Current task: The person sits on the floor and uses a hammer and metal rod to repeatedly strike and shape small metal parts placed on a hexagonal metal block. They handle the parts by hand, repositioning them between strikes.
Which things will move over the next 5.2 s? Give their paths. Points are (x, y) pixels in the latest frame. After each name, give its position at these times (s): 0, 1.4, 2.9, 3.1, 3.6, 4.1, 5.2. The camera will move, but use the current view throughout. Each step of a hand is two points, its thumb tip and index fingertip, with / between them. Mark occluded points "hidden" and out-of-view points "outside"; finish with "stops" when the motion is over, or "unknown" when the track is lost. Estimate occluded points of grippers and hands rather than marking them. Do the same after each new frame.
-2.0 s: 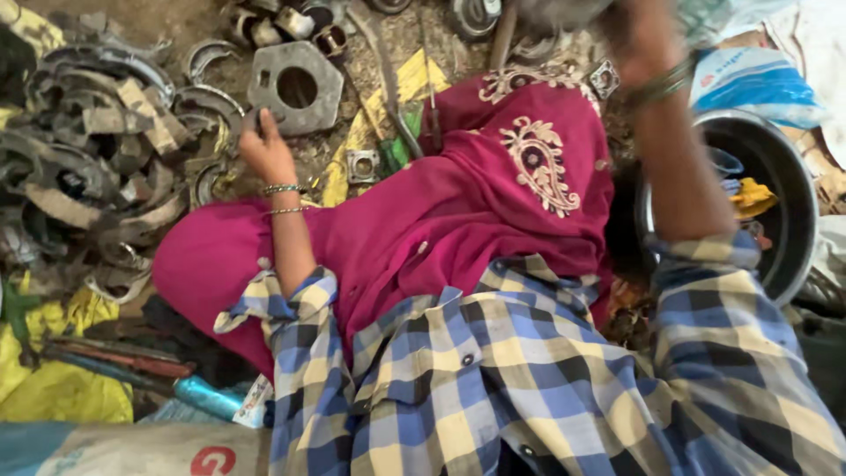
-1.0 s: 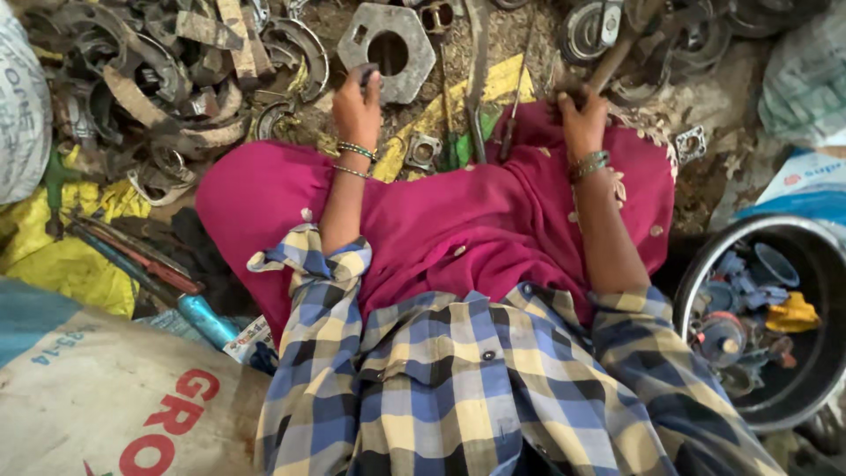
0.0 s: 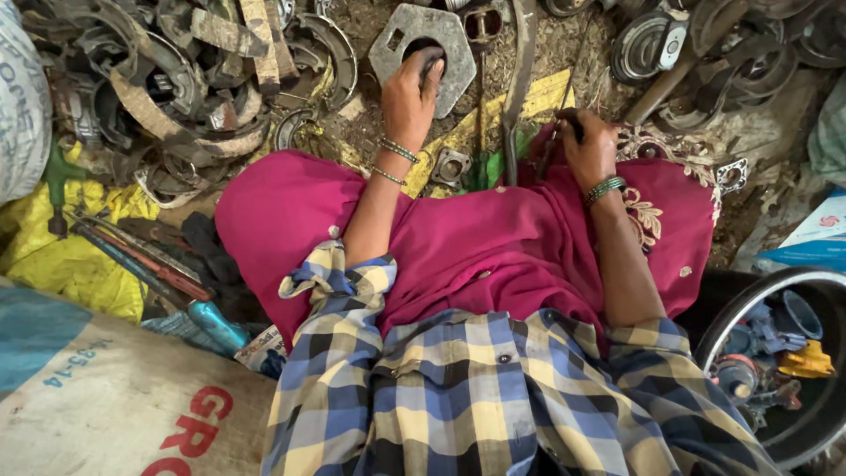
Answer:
left hand: (442, 60)/(437, 50) (447, 59)/(444, 51) (451, 54)/(448, 43) (452, 52)/(449, 43) (447, 46)/(444, 31) (388, 35)/(387, 17) (409, 38)/(409, 29)

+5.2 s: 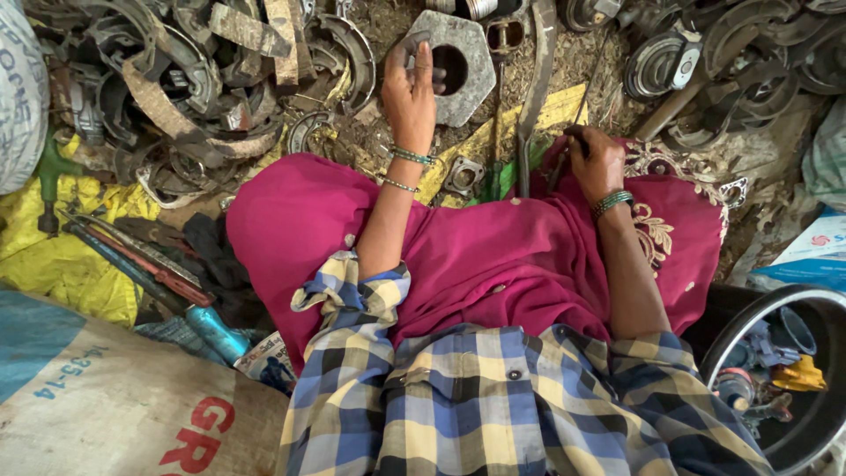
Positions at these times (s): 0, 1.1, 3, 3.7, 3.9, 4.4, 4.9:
round metal disc with holes: hidden hidden hidden (520, 78) (540, 83) (526, 94) (517, 97)
small dark magnet-like piece: (579, 143) (578, 143) hidden (561, 105) (574, 114) (574, 129) (543, 140)
left hand: (425, 49)/(424, 40) (428, 51)/(430, 43) (452, 45)/(448, 45) (476, 48)/(471, 29) (500, 78)/(512, 46) (510, 90)/(512, 79) (494, 76)/(507, 74)
right hand: (574, 139)/(576, 133) (573, 139)/(572, 129) outside (533, 99)/(553, 70) (556, 103)/(577, 73) (555, 115)/(552, 108) (551, 111)/(539, 116)

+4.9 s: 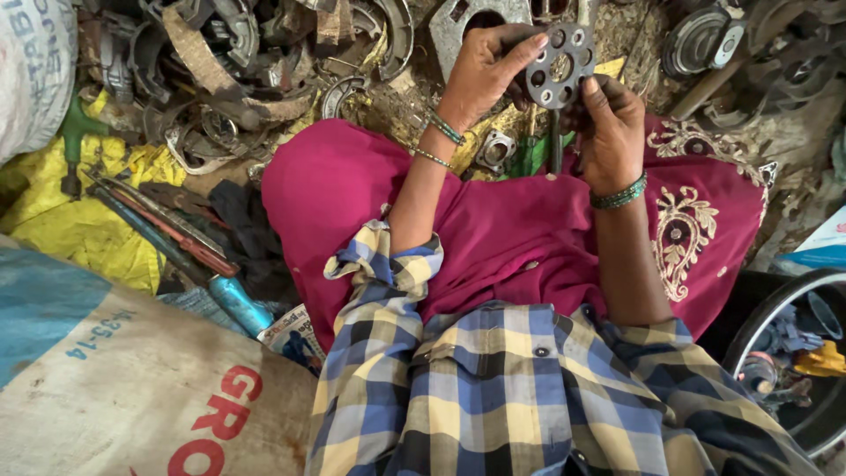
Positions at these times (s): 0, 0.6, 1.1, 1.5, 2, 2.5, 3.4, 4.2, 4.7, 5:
round metal disc with holes: (559, 65) (544, 75) (477, 84) (458, 89) (494, 117) (497, 111) (503, 127) (513, 120) (465, 93) (477, 94)
small dark magnet-like piece: (582, 111) (594, 106) (632, 197) (728, 218) (731, 135) (735, 53) (539, 131) (575, 125) (677, 96) (720, 52)
left hand: (541, 41)/(551, 41) (546, 75)/(533, 55) (484, 79)/(477, 68) (455, 61)/(454, 58) (491, 97)/(485, 86) (499, 91)/(498, 77) (513, 108)/(512, 95) (500, 119)/(503, 109) (455, 87)/(461, 75) (468, 80)/(469, 70)
right hand: (593, 81)/(579, 86) (578, 95)/(566, 95) (613, 194)/(628, 177) (714, 210)/(716, 199) (698, 28)/(742, 19) (719, 33)/(733, 19) (526, 145)/(543, 111) (566, 127)/(553, 116) (651, 101)/(658, 79) (705, 48)/(743, 37)

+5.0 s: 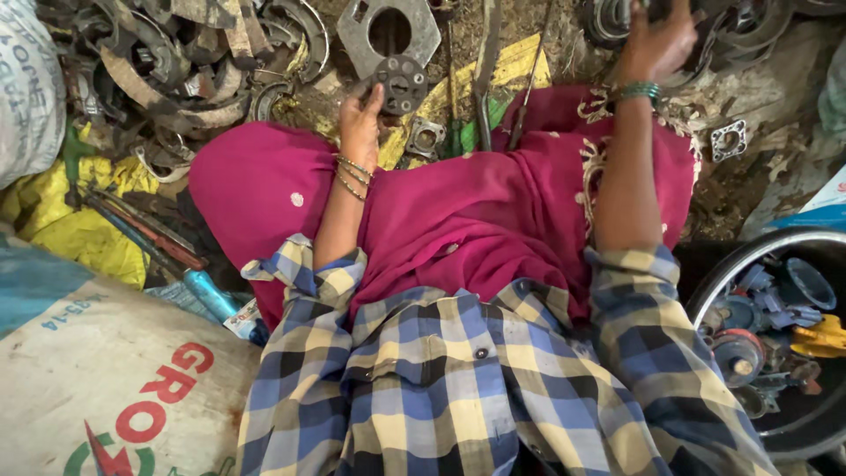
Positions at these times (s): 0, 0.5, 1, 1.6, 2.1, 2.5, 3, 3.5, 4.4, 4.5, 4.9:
round metal disc with holes: (398, 85) (409, 89) outside hidden hidden hidden hidden hidden hidden hidden hidden
small dark magnet-like piece: (657, 9) (633, 2) (652, 14) (640, 18) (625, 24) (623, 24) (623, 17) (622, 19) (718, 48) (684, 61) (616, 46)
left hand: (383, 72)/(388, 63) (396, 72)/(398, 64) outside (389, 61)/(390, 48) (384, 8)/(393, 4) (416, 30)/(422, 22) (435, 35)/(437, 25) (438, 36)/(440, 27) (433, 32)/(435, 25) (433, 34)/(435, 28) (436, 39)/(437, 31)
right hand: (639, 8)/outside outside outside outside (611, 7)/outside (612, 12)/outside (608, 11)/outside (607, 15)/outside (703, 26)/(728, 8) (663, 49)/(676, 37) (594, 36)/(634, 38)

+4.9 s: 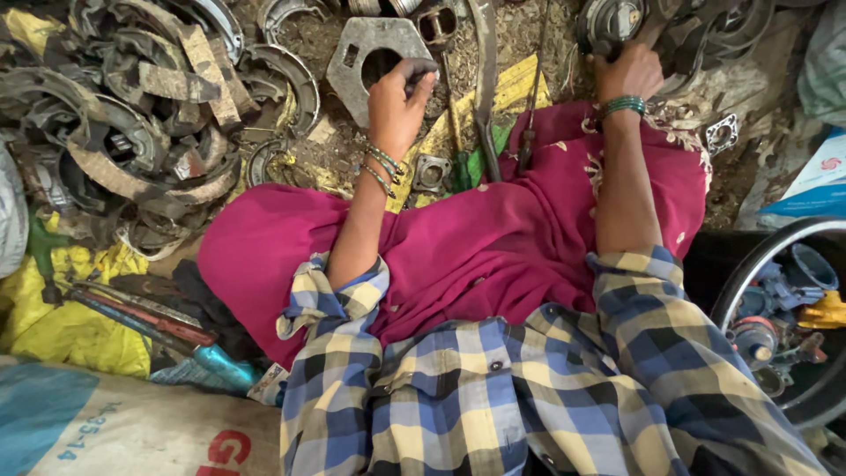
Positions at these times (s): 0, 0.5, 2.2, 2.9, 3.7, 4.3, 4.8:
long curved flat metal bar: (485, 77) (485, 77) (485, 77) (485, 77) (485, 77) (485, 77) (494, 45)
bent metal tube with end fitting: hidden hidden hidden (478, 121) (494, 164) (446, 141) (413, 111)
left hand: (435, 72)/(434, 63) (438, 76)/(437, 67) (445, 69)/(442, 59) (451, 124)/(451, 103) (507, 167)/(490, 146) (404, 138)/(406, 137) (383, 119)/(384, 124)
right hand: (585, 45)/(626, 44) outside outside (538, 151)/(521, 149) (508, 191)/(497, 205) (493, 141)/(507, 112) (476, 126)/(506, 102)

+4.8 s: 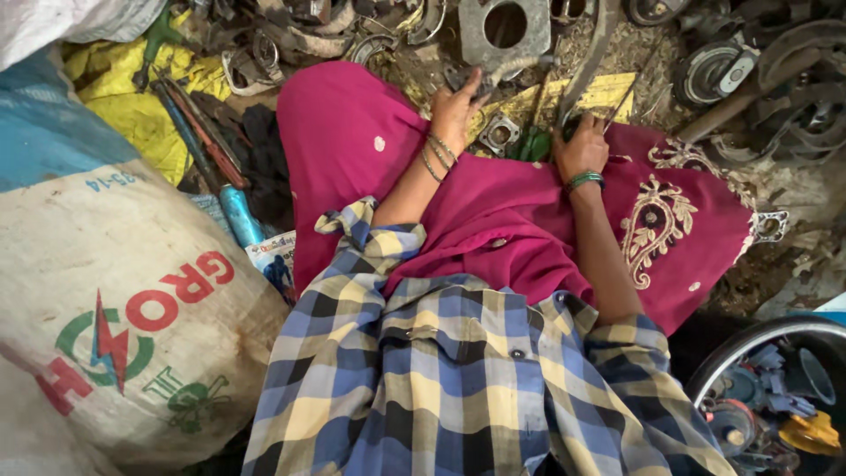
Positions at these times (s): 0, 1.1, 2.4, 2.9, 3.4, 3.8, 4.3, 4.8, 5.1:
long curved flat metal bar: (594, 56) (638, 51) (548, 49) (541, 43) (561, 28) (537, 43) (532, 39) (599, 39) (535, 42)
left hand: (479, 63)/(476, 73) (488, 80)/(468, 88) (496, 84)/(474, 98) (495, 84)/(472, 102) (495, 81)/(471, 103) (493, 77)/(465, 104) (494, 74)/(465, 94) (523, 113)/(501, 108) (522, 113)/(499, 106)
right hand: (547, 120)/(582, 110) (581, 90)/(604, 84) (562, 105)/(572, 93) (551, 106)/(566, 97) (555, 105)/(576, 94) (546, 109)/(565, 99) (548, 111)/(561, 108) (566, 102)/(579, 102) (548, 112)/(564, 107)

